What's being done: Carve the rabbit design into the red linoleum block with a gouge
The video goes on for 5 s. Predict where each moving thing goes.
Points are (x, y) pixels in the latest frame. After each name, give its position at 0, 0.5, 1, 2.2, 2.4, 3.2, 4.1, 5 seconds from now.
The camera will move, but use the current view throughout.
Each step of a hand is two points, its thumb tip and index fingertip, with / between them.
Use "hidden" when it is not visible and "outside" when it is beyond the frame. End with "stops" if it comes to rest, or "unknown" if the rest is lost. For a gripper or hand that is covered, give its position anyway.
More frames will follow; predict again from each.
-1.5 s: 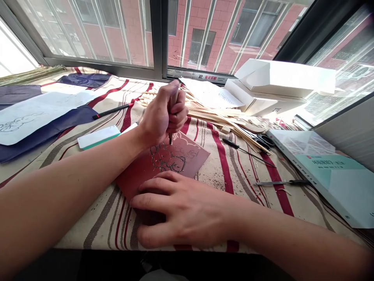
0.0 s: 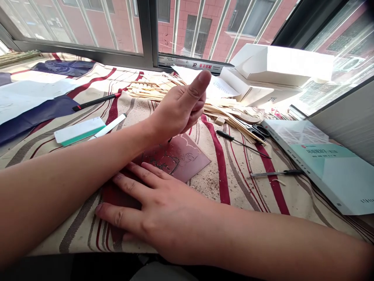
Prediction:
red linoleum block: (152, 175) (152, 171) (152, 168) stops
wooden-handled carving gouge: (183, 115) (178, 108) (182, 109) (186, 114) (184, 110) (182, 111) (181, 110) (176, 108)
left hand: (209, 69)/(189, 110) (189, 62)/(180, 101) (196, 71)/(188, 103) (208, 71)/(190, 107) (203, 69)/(188, 105) (206, 66)/(189, 104) (193, 52)/(179, 103) (189, 66)/(183, 110)
right hand: (119, 231)/(97, 211) (118, 224)/(97, 203) (115, 209)/(106, 198) (193, 176)/(174, 138) stops

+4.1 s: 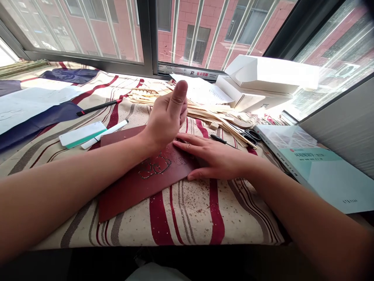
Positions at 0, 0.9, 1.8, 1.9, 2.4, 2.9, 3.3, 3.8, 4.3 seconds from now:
red linoleum block: (146, 168) (147, 169) (146, 163) (147, 164) (172, 154) stops
wooden-handled carving gouge: (175, 117) (170, 116) (179, 118) (180, 118) (200, 116) (200, 113) (195, 113) (201, 114) (196, 110)
left hand: (185, 68)/(174, 111) (182, 80)/(176, 117) (114, 217)/(132, 180) (117, 215)/(138, 181) (148, 192)/(166, 175) unknown
right hand: (187, 178)/(170, 143) (187, 178)/(171, 144) (167, 116)/(173, 123) (168, 117)/(175, 121) (192, 115)/(198, 119) (191, 106)/(195, 99) (186, 88)/(189, 96) (200, 89)/(200, 95) (185, 85)/(186, 92)

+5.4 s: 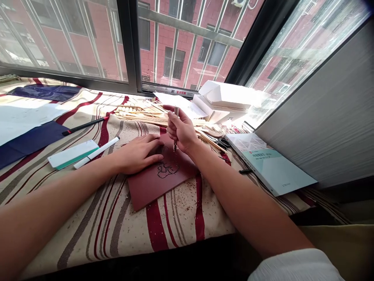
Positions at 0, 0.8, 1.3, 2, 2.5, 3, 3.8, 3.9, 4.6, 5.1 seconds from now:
wooden-handled carving gouge: (176, 129) (172, 129) (179, 128) (178, 129) (176, 129) (175, 131) (181, 128) (183, 128) (178, 128) (172, 128)
right hand: (166, 110)/(164, 108) (162, 110)/(162, 119) (181, 93)/(179, 119) (176, 94)/(176, 116) (171, 95)/(175, 113) (169, 96)/(172, 115) (182, 100)/(186, 118) (183, 101)/(188, 118) (175, 105)/(181, 117) (165, 104)/(172, 116)

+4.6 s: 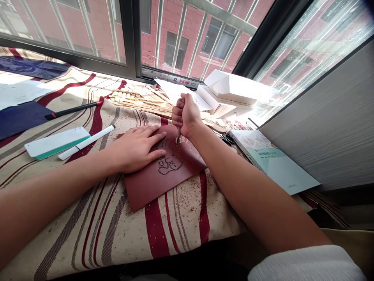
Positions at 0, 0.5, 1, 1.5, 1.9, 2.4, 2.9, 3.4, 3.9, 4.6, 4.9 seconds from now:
wooden-handled carving gouge: (181, 119) (175, 119) (177, 120) (178, 121) (186, 116) (177, 120) (171, 121) (174, 120) (179, 120) (182, 120) (190, 114)
right hand: (180, 92)/(185, 106) (169, 89)/(176, 105) (172, 90)/(179, 107) (176, 87)/(180, 107) (187, 79)/(193, 103) (172, 86)/(180, 106) (158, 90)/(170, 108) (167, 81)/(177, 108) (174, 82)/(180, 108) (183, 80)/(187, 109) (192, 60)/(192, 101)

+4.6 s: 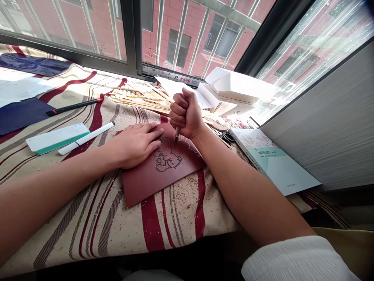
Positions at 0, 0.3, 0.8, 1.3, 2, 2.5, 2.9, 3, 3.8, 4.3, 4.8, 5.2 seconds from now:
wooden-handled carving gouge: (181, 118) (188, 111) (185, 114) (177, 119) (175, 121) (179, 122) (177, 122) (183, 115) (168, 124) (173, 124) (172, 124) (165, 127)
left hand: (161, 140)/(161, 130) (162, 143)/(162, 131) (164, 147)/(167, 137) (164, 149)/(164, 138) (162, 145)/(167, 138) (160, 145)/(167, 137) (159, 145)/(166, 138) (159, 145)/(166, 137) (159, 145)/(167, 139) (159, 144)/(169, 137) (159, 143)/(168, 136) (158, 144)/(170, 140)
right hand: (182, 77)/(186, 107) (190, 56)/(190, 98) (176, 65)/(181, 100) (170, 74)/(177, 105) (165, 89)/(174, 108) (174, 87)/(179, 109) (176, 82)/(180, 106) (182, 74)/(184, 103) (145, 90)/(162, 113) (162, 86)/(173, 111) (160, 87)/(171, 111) (148, 84)/(166, 116)

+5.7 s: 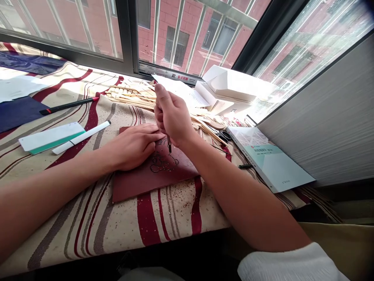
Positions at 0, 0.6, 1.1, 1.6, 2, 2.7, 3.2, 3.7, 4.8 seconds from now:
wooden-handled carving gouge: (165, 123) (175, 118) (177, 119) (166, 121) (166, 121) (167, 121) (175, 121) stops
left hand: (155, 144)/(165, 140) (159, 142)/(164, 134) (164, 187)/(164, 141) (163, 184)/(164, 138) stops
right hand: (158, 65)/(168, 105) (167, 75)/(176, 105) (174, 78)/(177, 105) (148, 79)/(166, 111) (151, 83)/(166, 109) (152, 78)/(167, 111) (170, 87)/(177, 109) (170, 59)/(179, 105) (168, 72)/(175, 108)

